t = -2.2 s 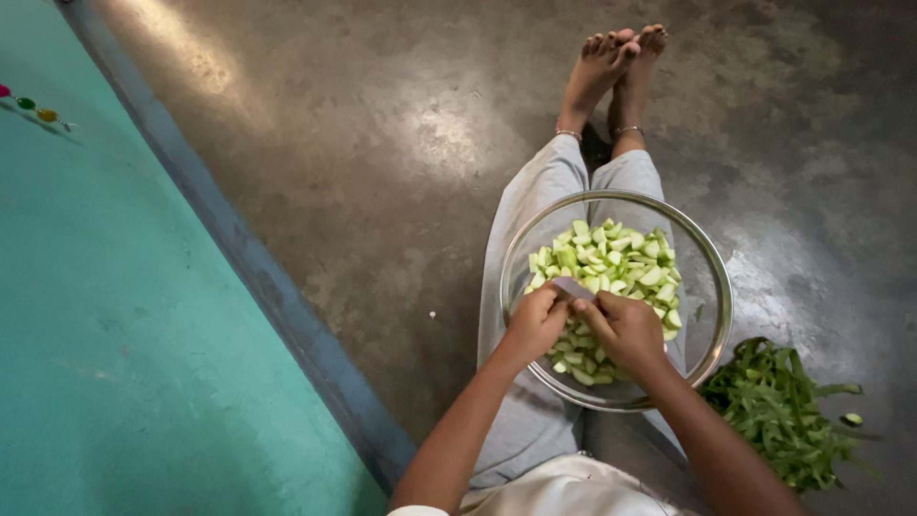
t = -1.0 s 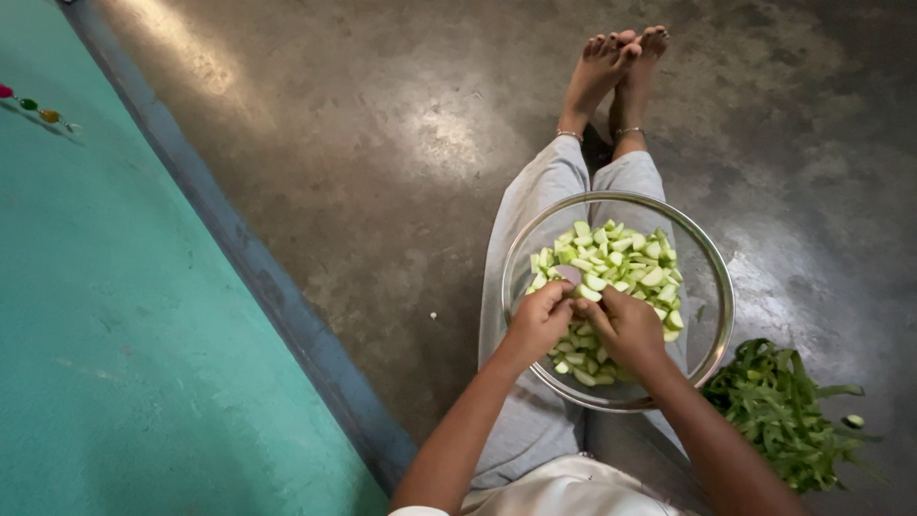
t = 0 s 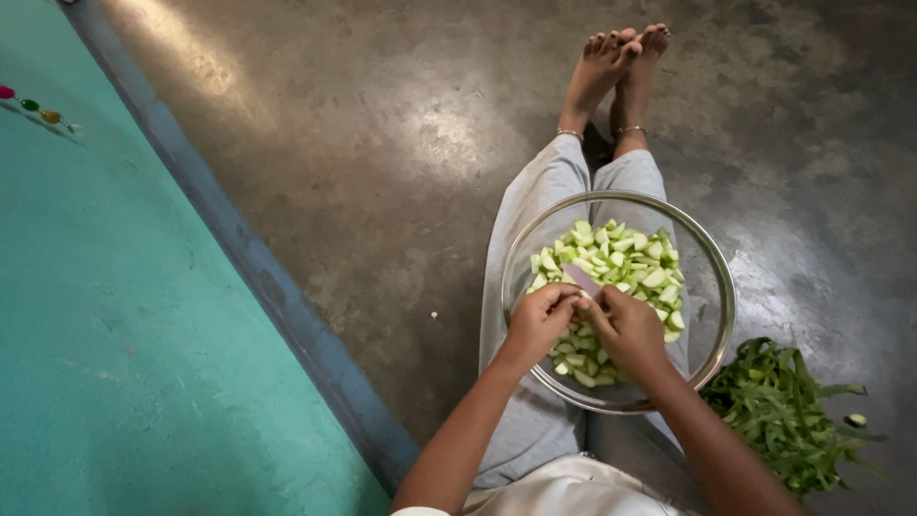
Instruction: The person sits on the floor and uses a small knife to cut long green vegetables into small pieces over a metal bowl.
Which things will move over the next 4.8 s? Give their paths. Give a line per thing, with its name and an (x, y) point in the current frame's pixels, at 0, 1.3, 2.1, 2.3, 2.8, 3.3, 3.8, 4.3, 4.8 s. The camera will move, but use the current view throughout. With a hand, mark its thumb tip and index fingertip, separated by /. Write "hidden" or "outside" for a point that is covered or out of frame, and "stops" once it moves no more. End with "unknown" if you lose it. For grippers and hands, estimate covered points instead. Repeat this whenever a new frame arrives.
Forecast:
small knife with pink handle: (596, 291) (649, 265) (543, 253) (553, 259) (554, 265) (550, 264) (558, 269) (561, 269) (553, 263)
long peeled green gourd: hidden hidden hidden hidden (580, 236) (564, 275) (567, 306) stops
left hand: (574, 299)/(582, 293) (607, 305)/(600, 270) (545, 286)/(535, 270) (551, 290)/(540, 272) (550, 297)/(542, 280) (549, 295)/(540, 278) (554, 300)/(544, 280) (559, 301)/(548, 281) (550, 293)/(539, 275)
right hand: (579, 303)/(598, 311) (649, 269)/(631, 265) (574, 347)/(584, 255) (573, 346)/(575, 254) (598, 291)/(613, 242) (603, 270)/(590, 255) (601, 314)/(615, 263) (603, 309)/(608, 262) (632, 284)/(627, 257)

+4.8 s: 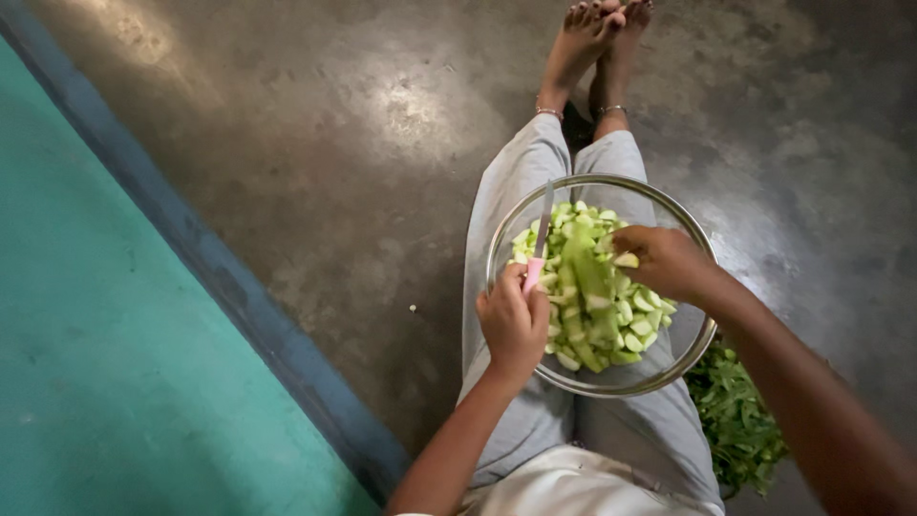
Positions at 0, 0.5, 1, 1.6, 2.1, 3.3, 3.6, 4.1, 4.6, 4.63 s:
long peeled green gourd: (573, 330) (573, 330) (573, 330) (569, 263) (606, 299) (607, 337) (598, 336) (595, 342) (593, 332) (593, 332)
long peeled green gourd with tapered tip: (590, 268) (583, 260) (583, 260) (588, 231) (629, 245) stops
right hand: (619, 273)/(612, 244) (627, 320)/(599, 254) (641, 240)/(621, 221) (576, 332)/(539, 299) (577, 320)/(593, 282) (578, 324)/(569, 273) (584, 326)/(586, 267) (564, 308)/(550, 283) (611, 270)/(566, 241) (612, 268)/(571, 243)

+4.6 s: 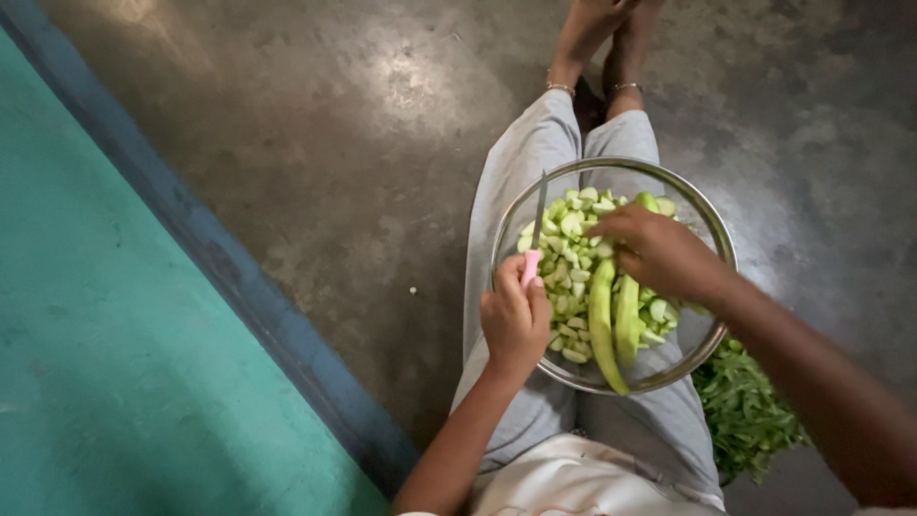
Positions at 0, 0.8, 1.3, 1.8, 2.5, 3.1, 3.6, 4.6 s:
long peeled green gourd: (600, 325) (664, 322) (655, 256) (650, 249) stops
shorter peeled green gourd: (628, 318) (628, 318) (628, 318) (628, 318) (628, 318) (663, 311) (698, 270) hidden
right hand: (622, 259)/(581, 232) (660, 312)/(643, 288) (648, 284)/(643, 270) (545, 283)/(560, 224) (557, 290)/(551, 253) (583, 258)/(566, 221) (591, 338)/(585, 258) (607, 304)/(599, 261)

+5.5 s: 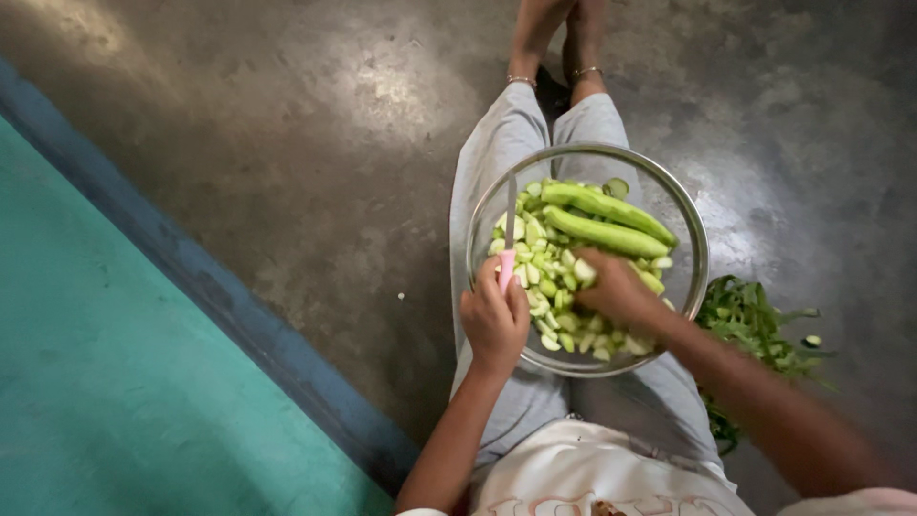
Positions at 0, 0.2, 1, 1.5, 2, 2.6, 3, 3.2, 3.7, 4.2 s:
small knife with pink handle: (509, 248) (509, 250) (508, 250) (507, 253) (504, 252) (512, 251) (552, 238) (580, 236) (650, 225) (673, 246)
left hand: (516, 281)/(500, 259) (517, 282)/(498, 258) (515, 283)/(499, 260) (515, 286)/(498, 264) (512, 286)/(493, 266) (516, 284)/(501, 261) (546, 268)/(541, 239) (561, 270)/(562, 232) (593, 194)/(590, 181) (649, 209)/(658, 201)
right hand: (586, 300)/(578, 258) (573, 272)/(577, 272) (559, 313)/(553, 300) (650, 205)/(642, 195) (514, 254)/(528, 255) (749, 266)/(749, 271) (853, 299)/(856, 270) (761, 242)/(750, 230) (652, 208)/(642, 217) (692, 228)/(670, 234)

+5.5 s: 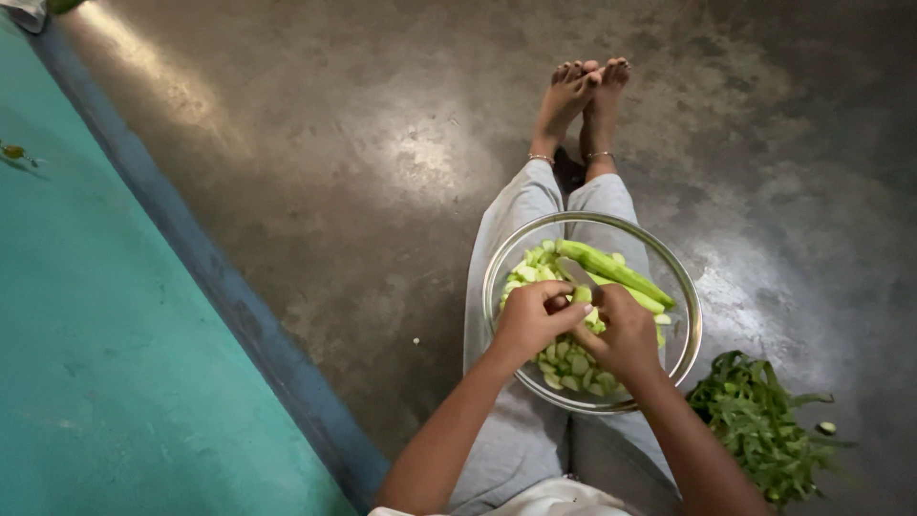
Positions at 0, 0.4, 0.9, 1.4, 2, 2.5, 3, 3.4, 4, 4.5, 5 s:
small knife with pink handle: (592, 290) (591, 292) (582, 298) (621, 292) (613, 296) (591, 302) (591, 300) (581, 306) (580, 305) (594, 305) (606, 309)
left hand: (585, 307)/(574, 292) (599, 301)/(568, 310) (558, 279)/(583, 270) (575, 288)/(579, 278) (582, 296)/(587, 284) (573, 318)/(580, 302) (570, 318)/(580, 299) (567, 314)/(570, 304) (575, 316)/(578, 309) (550, 307)/(547, 277) (568, 285)/(579, 264)
right hand: (571, 320)/(594, 297) (579, 313)/(595, 307) (574, 311)/(581, 323) (595, 300)/(605, 293) (591, 306)/(599, 306) (586, 309)/(585, 321) (579, 312)/(577, 311) (575, 312)/(576, 327) (575, 314)/(578, 321) (608, 300)/(585, 320) (580, 318)/(584, 306)

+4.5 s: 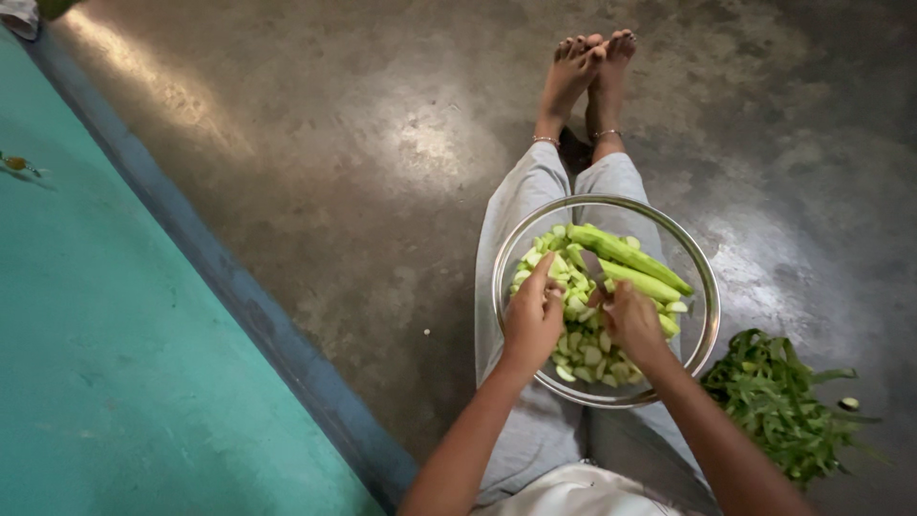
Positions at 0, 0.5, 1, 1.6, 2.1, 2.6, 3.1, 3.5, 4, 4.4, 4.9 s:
small knife with pink handle: (603, 290) (616, 294) (594, 287) (584, 292) (594, 291) (598, 293) (586, 293) (589, 290) (592, 291) (586, 294) (585, 304)
left hand: (558, 294)/(554, 263) (575, 272)/(587, 249) (576, 297)/(578, 280) (570, 290)/(568, 273) (582, 304)/(584, 296) (576, 304)/(577, 295) (572, 300)/(572, 290) (575, 304)/(582, 294) (570, 302)/(576, 289) (563, 305)/(573, 297) (569, 307)/(571, 300)
right hand: (618, 284)/(595, 306) (589, 304)/(593, 291) (585, 305)/(594, 300) (581, 304)/(583, 308) (593, 298)/(595, 306) (588, 299)/(588, 307) (583, 298)/(586, 317) (579, 302)/(587, 309) (573, 304)/(591, 313) (574, 304)/(597, 309) (574, 321)/(589, 313)

